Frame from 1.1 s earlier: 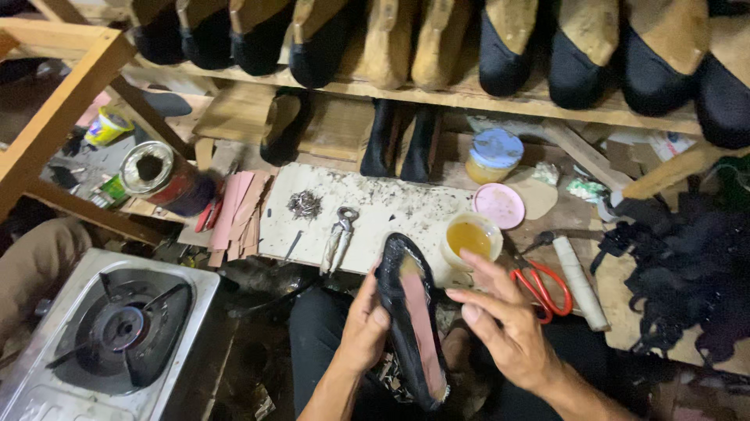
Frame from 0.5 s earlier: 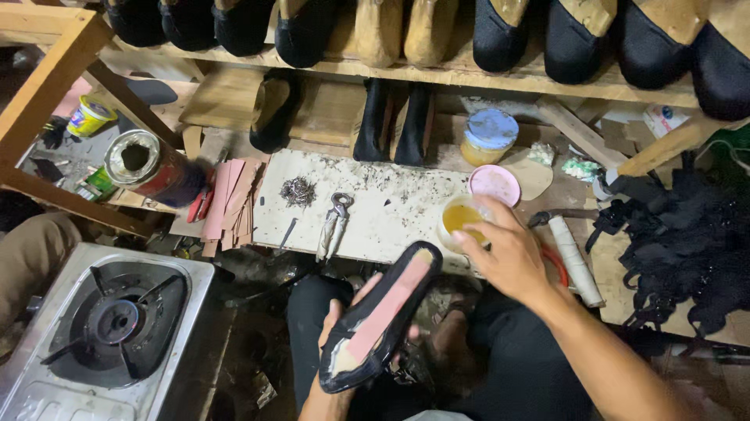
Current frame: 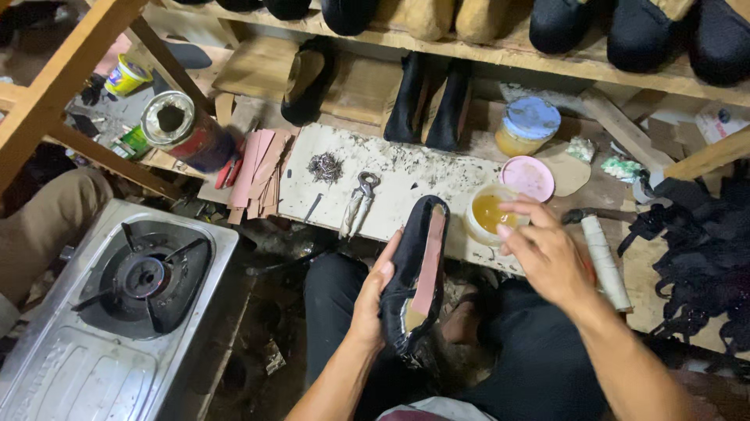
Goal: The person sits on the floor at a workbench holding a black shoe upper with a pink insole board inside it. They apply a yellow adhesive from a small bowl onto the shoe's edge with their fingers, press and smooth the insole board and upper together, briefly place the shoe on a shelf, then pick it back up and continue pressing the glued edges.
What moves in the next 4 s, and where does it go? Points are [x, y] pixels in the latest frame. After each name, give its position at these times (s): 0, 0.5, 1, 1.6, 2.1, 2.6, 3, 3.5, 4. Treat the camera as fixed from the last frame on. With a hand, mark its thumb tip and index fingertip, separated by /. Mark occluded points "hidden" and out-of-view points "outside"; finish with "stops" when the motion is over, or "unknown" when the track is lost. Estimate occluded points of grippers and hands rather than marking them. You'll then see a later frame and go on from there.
black shoe on last with pink insole strip: [417, 276] [439, 272] [436, 272] [434, 274] [434, 274] [433, 273] [433, 269] [428, 267] [401, 281]
left hand: [387, 264]/[404, 233] [414, 260]/[424, 226] [413, 257]/[425, 227] [409, 252]/[424, 227] [397, 251]/[429, 231] [396, 251]/[428, 231] [405, 256]/[419, 224] [404, 275]/[408, 226] [375, 280]/[380, 237]
right hand: [498, 237]/[497, 246] [436, 329]/[424, 290] [441, 330]/[423, 304] [437, 342]/[421, 317] [431, 356]/[416, 332] [434, 355]/[420, 333] [437, 366]/[423, 339] [441, 333]/[427, 312] [470, 246]/[483, 210]

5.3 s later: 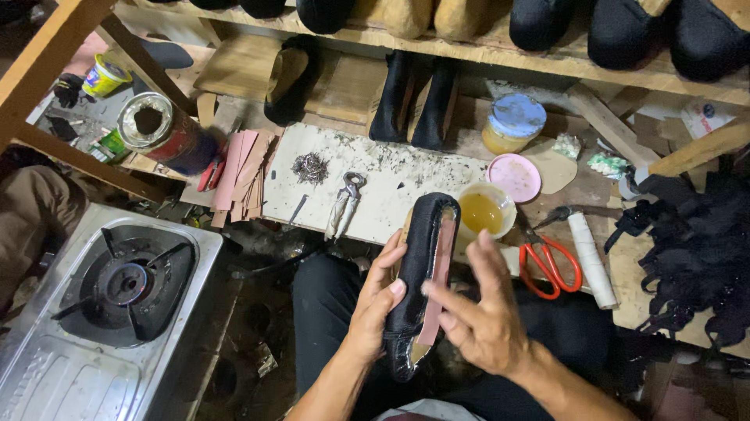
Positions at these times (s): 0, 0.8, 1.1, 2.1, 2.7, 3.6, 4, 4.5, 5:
black shoe on last with pink insole strip: [422, 284] [409, 279] [412, 274] [426, 284] [426, 314] [394, 310] [406, 308] [404, 309] [392, 306]
left hand: [400, 288]/[408, 249] [383, 279]/[388, 239] [389, 275]/[393, 237] [403, 297]/[409, 254] [397, 307]/[422, 270] [363, 300]/[391, 269] [376, 307]/[400, 275] [379, 309]/[400, 276] [361, 305]/[383, 271]
right hand: [444, 311]/[430, 281] [482, 240]/[492, 230] [450, 291]/[451, 271] [441, 321]/[427, 297] [457, 301]/[443, 282] [481, 242]/[493, 236] [453, 278]/[453, 243] [456, 263]/[453, 243] [475, 237]/[486, 233]

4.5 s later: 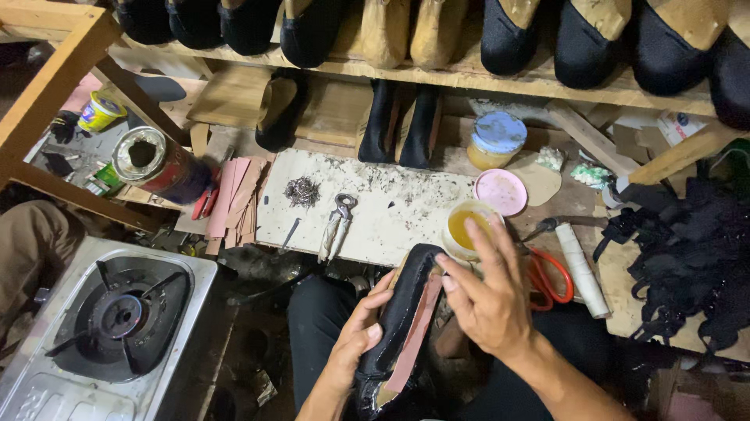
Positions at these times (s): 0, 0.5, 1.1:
left hand: [375, 330]/[394, 296] [357, 326]/[378, 291] [371, 335]/[390, 298]
right hand: [448, 280]/[444, 260] [467, 252]/[478, 248] [429, 292]/[428, 258]

